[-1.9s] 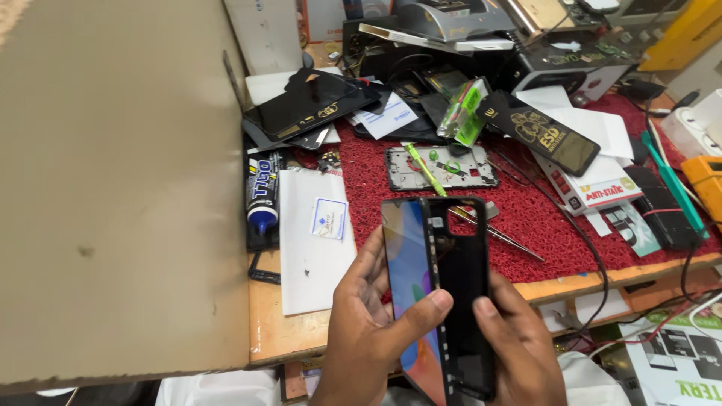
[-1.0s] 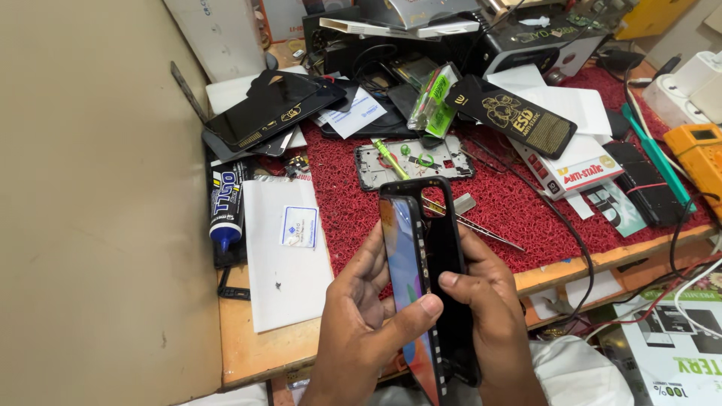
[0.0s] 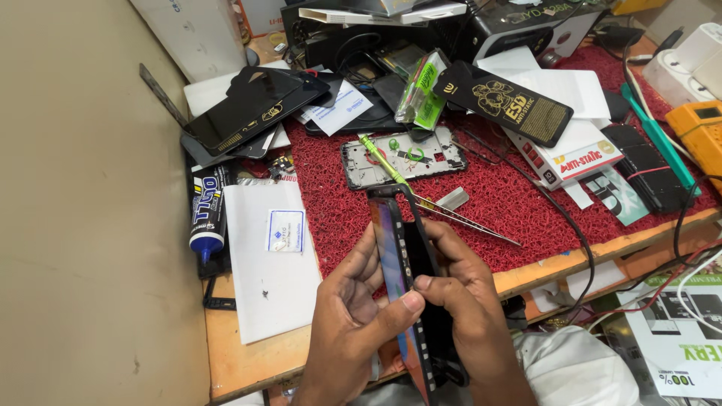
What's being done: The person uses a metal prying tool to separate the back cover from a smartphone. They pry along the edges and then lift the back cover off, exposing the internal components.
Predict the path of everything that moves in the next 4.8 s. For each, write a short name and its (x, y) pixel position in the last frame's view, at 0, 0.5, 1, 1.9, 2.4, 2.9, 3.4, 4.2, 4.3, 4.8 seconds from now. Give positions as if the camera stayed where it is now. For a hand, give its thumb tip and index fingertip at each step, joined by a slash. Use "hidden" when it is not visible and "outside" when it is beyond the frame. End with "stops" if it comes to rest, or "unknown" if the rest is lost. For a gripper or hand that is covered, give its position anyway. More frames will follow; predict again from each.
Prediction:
smartphone body: (400, 293) (399, 294) (396, 295) (388, 296) (386, 289) (391, 287) (405, 289) (384, 286) (381, 284) (386, 297)
black phone back cover: (429, 282) (422, 284) (416, 285) (414, 281) (420, 274) (425, 263) (438, 264) (433, 249) (435, 248) (469, 270)
left hand: (413, 295)/(393, 223) (409, 297)/(390, 227) (401, 298)/(383, 228) (389, 294)/(383, 228) (387, 284)/(389, 228) (390, 276)/(397, 223) (407, 287)/(401, 219) (349, 263)/(378, 238) (340, 261)/(371, 241) (339, 287)/(379, 256)
right hand: (426, 283)/(405, 227) (417, 283)/(399, 227) (411, 285)/(392, 233) (410, 277)/(393, 228) (425, 269)/(409, 222) (436, 249)/(443, 183) (430, 236)/(429, 213) (440, 258)/(455, 168) (443, 264)/(461, 179) (472, 314)/(475, 254)

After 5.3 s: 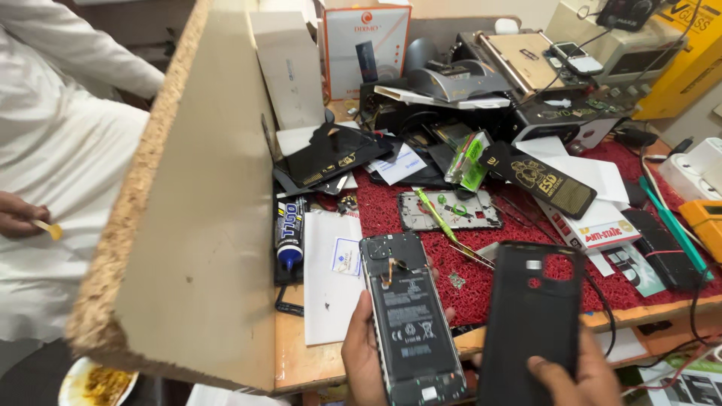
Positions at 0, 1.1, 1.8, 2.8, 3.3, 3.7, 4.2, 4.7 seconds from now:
smartphone body: (410, 320) (400, 275) (395, 283) stops
black phone back cover: (531, 333) (508, 250) (482, 301) (456, 364) (437, 392) (427, 391) (424, 399) outside
metal tweezers: (482, 259) (482, 259) (482, 259) (482, 259) (482, 259) (490, 262) (500, 389) outside
left hand: (364, 293)/(413, 270) (380, 254)/(377, 236) (383, 269)/(355, 248) (436, 389)/(443, 315) outside/(417, 325) outside/(415, 332) outside/(407, 333) outside/(406, 345)
right hand: (536, 362)/(547, 312) (525, 276)/(520, 210) (494, 320)/(492, 263) (499, 405)/(469, 305) (503, 282)/(512, 261) (485, 261)/(493, 251) (502, 383)/(502, 350) outside/(488, 394)

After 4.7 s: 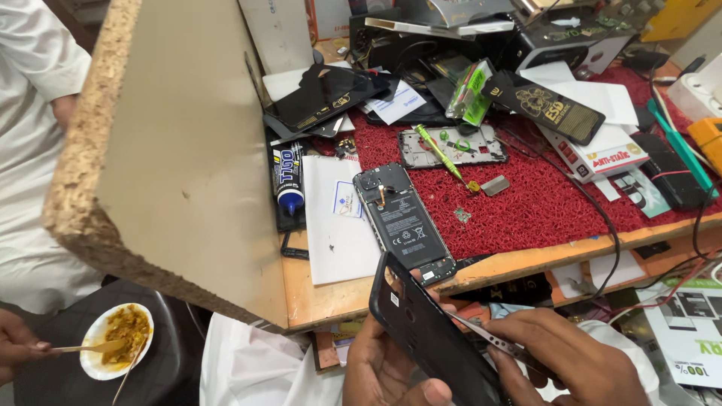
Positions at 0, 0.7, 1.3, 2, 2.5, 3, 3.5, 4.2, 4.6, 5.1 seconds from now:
black phone back cover: (434, 338) (439, 352) (438, 362) (436, 352) (434, 345) (444, 358) (445, 361) (454, 373) (447, 364) (448, 369)
metal tweezers: (502, 344) (493, 351) (506, 365) (494, 349) (498, 350) (500, 366) (504, 368) (501, 370) stops
left hand: (439, 367)/(413, 284) (401, 325)/(420, 297) (401, 328)/(423, 298) (431, 374)/(421, 306) (415, 362)/(434, 302) (410, 333)/(431, 301) (405, 342)/(433, 296) (409, 324)/(439, 306) (408, 319)/(438, 296) (409, 318)/(446, 302)
right hand: (500, 360)/(493, 323) (516, 372)/(502, 346) (520, 380)/(509, 353) (534, 377)/(509, 332) (534, 374)/(513, 334) (512, 380)/(501, 347) (511, 378)/(503, 349) (501, 377)/(501, 360) (496, 377)/(494, 360) (504, 383)/(493, 362)

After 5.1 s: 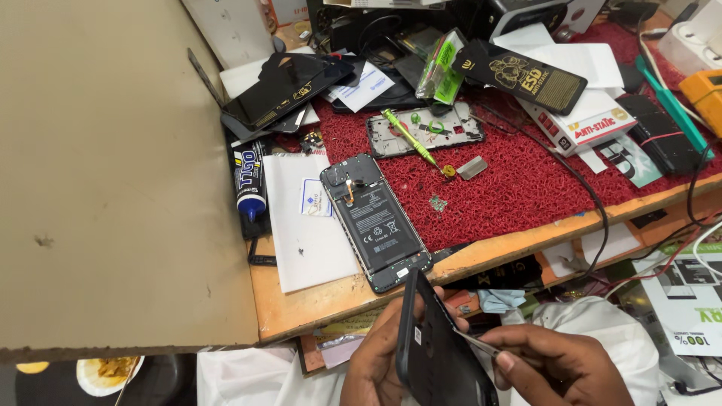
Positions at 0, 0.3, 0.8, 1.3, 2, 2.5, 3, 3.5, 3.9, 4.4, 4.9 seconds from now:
black phone back cover: (440, 359) (443, 368) (440, 367) (431, 351) (413, 362) (408, 368) (411, 371) (418, 371) (429, 369) (420, 389) (420, 390)
metal tweezers: (496, 353) (498, 361) (502, 364) (505, 365) (489, 386) outside outside outside (506, 391) outside outside
left hand: (397, 311)/(436, 290) (406, 315)/(445, 303) (417, 310)/(451, 303) (402, 339)/(444, 292) (429, 363)/(439, 307) (429, 370)/(429, 304) (437, 371)/(437, 303) (447, 366)/(445, 302) (453, 366)/(435, 311) (441, 379)/(426, 372) (442, 383)/(434, 378)
right hand: (503, 363)/(491, 343) (508, 370)/(494, 353) (514, 371)/(503, 358) (516, 382)/(511, 362) outside/(512, 380) (491, 403)/(481, 380) outside/(484, 380) outside/(499, 376) outside/(501, 368) outside/(461, 387) outside/(466, 394)

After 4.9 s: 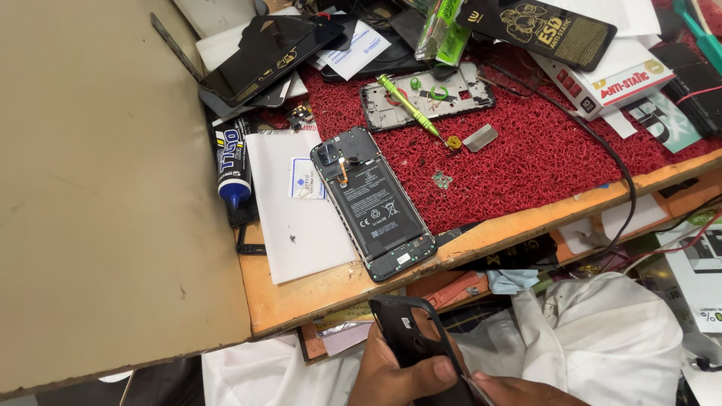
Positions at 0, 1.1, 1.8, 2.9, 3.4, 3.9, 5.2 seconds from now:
black phone back cover: (428, 373) (452, 351) (462, 357) (456, 355) (452, 348) (448, 336) (474, 327)
metal tweezers: (479, 392) (545, 358) (517, 333) (502, 334) (506, 346) (556, 185) (560, 181)
left hand: (450, 367)/(442, 360) (435, 316)/(444, 280) (446, 327)/(449, 290) (449, 335)/(450, 295) (451, 323)/(448, 323) (437, 319)/(435, 314) (467, 314)/(464, 314)
right hand: (486, 393)/(475, 366) (529, 357)/(522, 321) (532, 360)/(515, 317) (533, 376)/(510, 332) (510, 348)/(506, 316) (549, 193)/(540, 164) (515, 332)/(513, 307)

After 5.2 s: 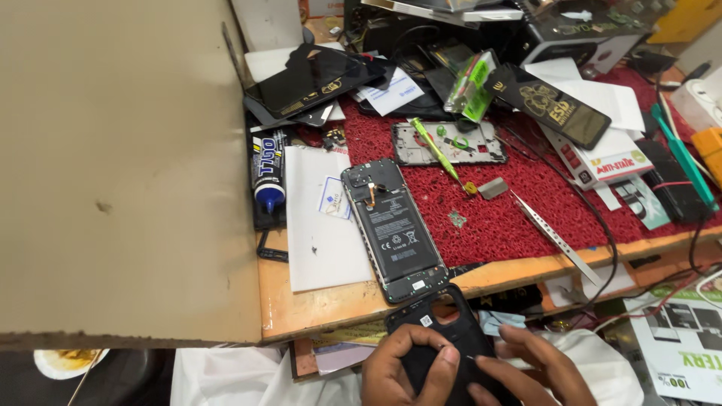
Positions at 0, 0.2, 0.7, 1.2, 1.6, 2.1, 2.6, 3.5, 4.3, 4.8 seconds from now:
black phone back cover: (453, 367) (452, 368) (456, 368) outside outside outside outside outside outside outside
thin dark side-button strip: (467, 358) (469, 362) (476, 374) (482, 386) (489, 387) (499, 388) (490, 394) stops
left hand: (449, 353)/(445, 353) (446, 357)/(442, 356) (440, 375)/(443, 352) (412, 381)/(394, 305) (447, 386)/(452, 341) (458, 394)/(462, 355) outside/(460, 361) outside/(463, 366) stops
right hand: (486, 380)/(487, 354) (469, 378)/(471, 359) (488, 363)/(496, 350) outside/(487, 397) (515, 400)/(516, 376) outside/(522, 402) outside outside outside/(508, 405) outside

